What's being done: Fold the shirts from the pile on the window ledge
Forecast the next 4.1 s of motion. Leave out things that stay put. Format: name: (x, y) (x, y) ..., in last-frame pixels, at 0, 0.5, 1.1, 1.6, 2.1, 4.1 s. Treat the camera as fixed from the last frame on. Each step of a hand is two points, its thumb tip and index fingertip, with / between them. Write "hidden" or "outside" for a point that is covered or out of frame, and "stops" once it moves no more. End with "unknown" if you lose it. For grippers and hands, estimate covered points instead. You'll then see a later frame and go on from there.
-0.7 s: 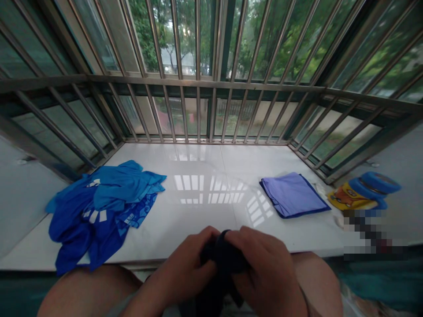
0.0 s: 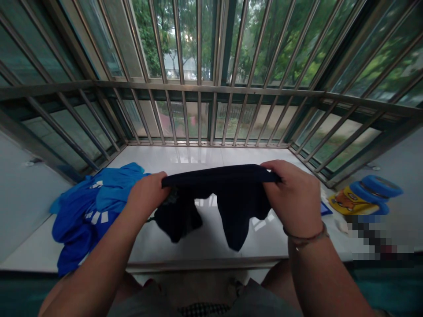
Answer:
dark navy shirt: (221, 189) (125, 182) (116, 201) stops
lavender shirt: (325, 208) (293, 195) (276, 198) (227, 266) (226, 269) (108, 221)
dark royal blue shirt: (310, 213) (310, 213) (310, 213) (310, 213) (310, 213) (251, 243)
left hand: (168, 183)/(166, 184) (105, 186)/(94, 187) (190, 237)/(192, 228) (197, 233)/(201, 255) (218, 243)/(216, 248) (221, 256)/(230, 227)
right hand: (263, 171)/(257, 169) (272, 183)/(277, 185) (290, 195)/(284, 201) (252, 221)/(250, 238) (233, 245)/(235, 267) (259, 269)/(253, 273)

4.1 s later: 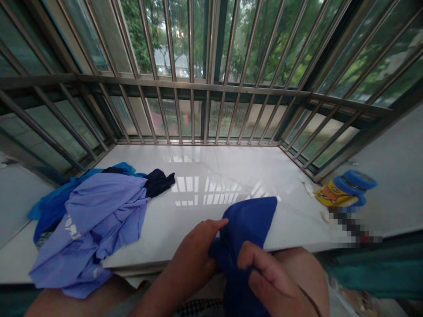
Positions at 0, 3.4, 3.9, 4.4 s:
dark royal blue shirt: (245, 238) (102, 188) stops
bright blue T-shirt with chest logos: (56, 198) hidden (146, 216) (211, 250)
right hand: (252, 262)/(247, 267) (194, 246)/(189, 240) (193, 244)/(192, 234) (229, 217)/(217, 217)

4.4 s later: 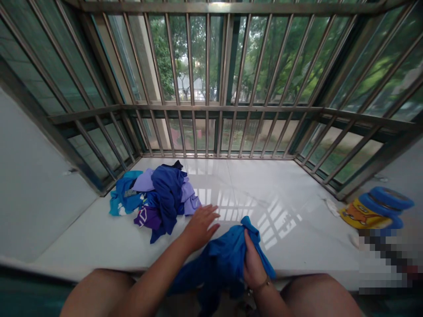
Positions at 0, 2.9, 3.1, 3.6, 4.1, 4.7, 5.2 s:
bright blue T-shirt with chest logos: (225, 260) (251, 212) (226, 228) (224, 228) (219, 232) stops
left hand: (216, 227)/(220, 218) (173, 175)/(175, 179) (173, 198)/(170, 192) (210, 218)/(207, 205) (203, 220)/(206, 208) (208, 218)/(207, 206) (211, 219)/(209, 206)
right hand: (242, 229)/(230, 228) (256, 281)/(250, 271) (221, 313)/(217, 302) (252, 233)/(253, 223) (267, 248)/(271, 241) (277, 233)/(277, 232) (248, 245)/(245, 227)

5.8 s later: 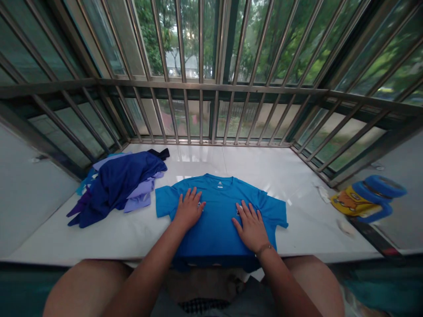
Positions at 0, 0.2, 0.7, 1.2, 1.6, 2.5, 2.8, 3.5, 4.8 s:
left hand: (202, 202)/(199, 192) (174, 199)/(165, 193) (169, 211)/(159, 222) (172, 213)/(165, 220) (165, 213)/(159, 214) (161, 255)/(148, 270) (147, 240)/(145, 251) (196, 202)/(196, 192) (194, 186)/(194, 176)
right hand: (234, 218)/(236, 204) (234, 218)/(237, 205) (235, 221)/(238, 207) (235, 221)/(238, 207) (236, 221)/(238, 207) (236, 221)/(238, 207) (236, 221)/(238, 207) (246, 219)/(246, 206) (257, 186)/(262, 179)

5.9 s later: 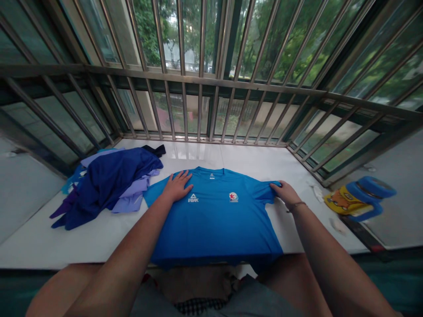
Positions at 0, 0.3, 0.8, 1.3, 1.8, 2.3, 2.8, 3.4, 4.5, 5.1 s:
right hand: (270, 184)/(271, 187) (257, 180)/(259, 179) (261, 182)/(260, 182) (264, 209)/(259, 206) (243, 207)/(243, 203) (240, 195)/(240, 191) (234, 184)/(240, 176) (234, 184)/(241, 176) (235, 184)/(240, 176) (230, 182)/(233, 175)

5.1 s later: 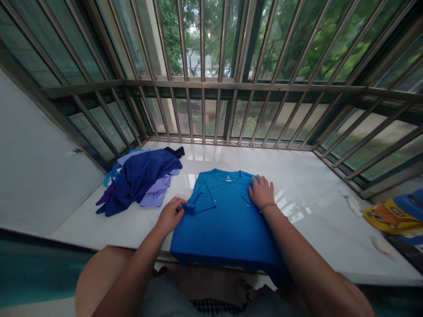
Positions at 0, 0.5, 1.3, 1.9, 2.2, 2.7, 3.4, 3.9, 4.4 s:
left hand: (182, 209)/(187, 205) (181, 211)/(186, 212) (180, 196)/(186, 194) (199, 190)/(199, 180) (203, 191)/(199, 180) (197, 181)/(202, 179) (201, 175)/(202, 174) (211, 174)/(208, 172) (207, 172)/(204, 172)
right hand: (247, 185)/(250, 178) (201, 176)/(203, 176) (186, 217)/(192, 209) (191, 219)/(191, 219) (221, 209)/(221, 208) (222, 201)/(225, 200) (235, 180)/(236, 180) (243, 176)/(245, 174) (251, 179)/(251, 177)

